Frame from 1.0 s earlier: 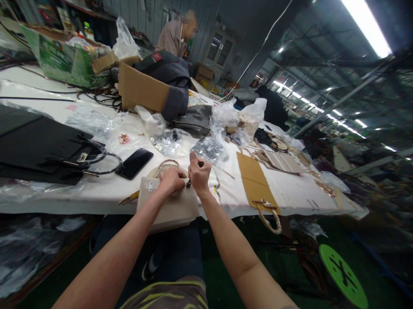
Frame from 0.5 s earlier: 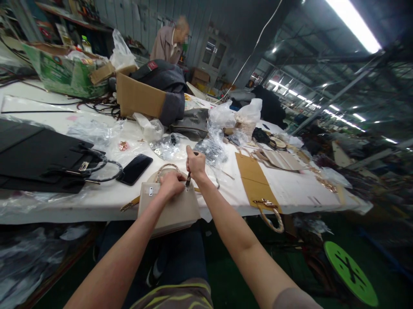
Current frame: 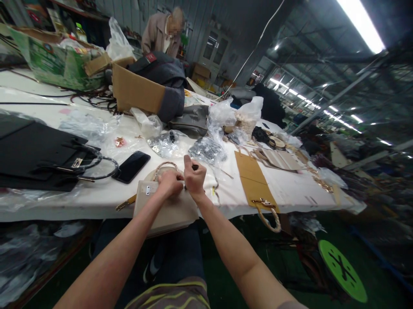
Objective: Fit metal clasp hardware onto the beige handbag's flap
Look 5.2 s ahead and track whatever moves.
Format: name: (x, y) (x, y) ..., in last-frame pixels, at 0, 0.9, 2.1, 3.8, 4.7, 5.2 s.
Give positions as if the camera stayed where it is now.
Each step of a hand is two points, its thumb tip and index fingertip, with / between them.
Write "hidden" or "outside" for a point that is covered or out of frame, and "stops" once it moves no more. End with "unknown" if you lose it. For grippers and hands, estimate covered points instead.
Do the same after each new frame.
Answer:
beige handbag panel with silver fittings: (166, 209) (166, 209) (159, 212) stops
metal pliers: (193, 170) (192, 173) (150, 184) hidden (143, 182) (149, 176)
left hand: (180, 185)/(184, 181) (179, 182)/(183, 176) (145, 192)/(148, 188) stops
right hand: (186, 155)/(191, 172) (187, 160)/(189, 177) (155, 156)/(155, 177) unknown

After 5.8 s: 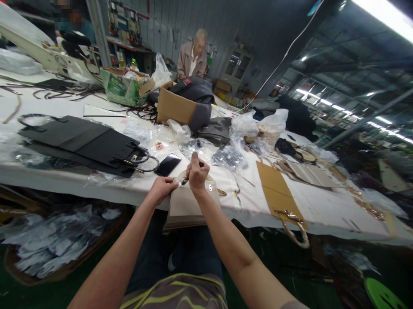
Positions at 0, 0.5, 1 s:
metal pliers: (188, 178) (186, 176) (238, 188)
right hand: (194, 152)/(191, 168) (186, 151)/(188, 168) (229, 164)/(233, 171)

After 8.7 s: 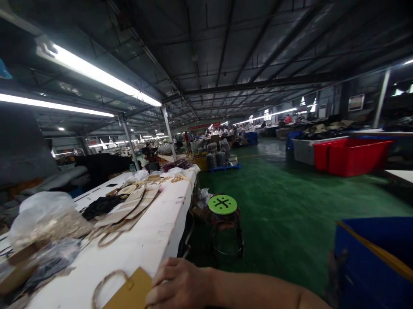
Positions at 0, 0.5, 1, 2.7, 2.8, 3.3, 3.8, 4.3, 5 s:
mustard handbag panel with beige lining: (132, 294) outside outside hidden hidden hidden hidden hidden hidden

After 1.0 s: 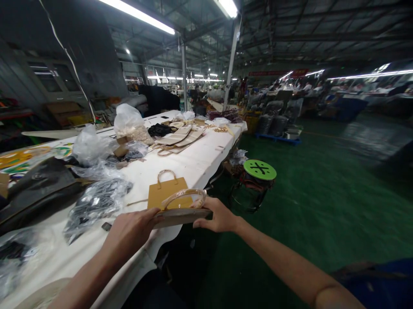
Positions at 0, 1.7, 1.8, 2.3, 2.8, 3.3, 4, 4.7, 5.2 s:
mustard handbag panel with beige lining: (173, 203) hidden hidden outside outside outside outside outside outside

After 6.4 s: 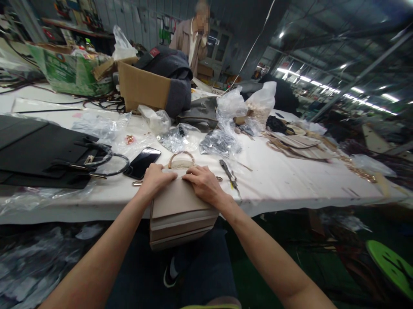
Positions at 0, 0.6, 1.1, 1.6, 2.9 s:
mustard handbag panel with beige lining: (183, 208) (183, 212) (183, 212) (181, 211) (186, 197)
right hand: (190, 179)/(182, 181) (190, 180)/(184, 180) (192, 178)/(186, 179) (191, 178)/(186, 178) (187, 143)/(184, 141)

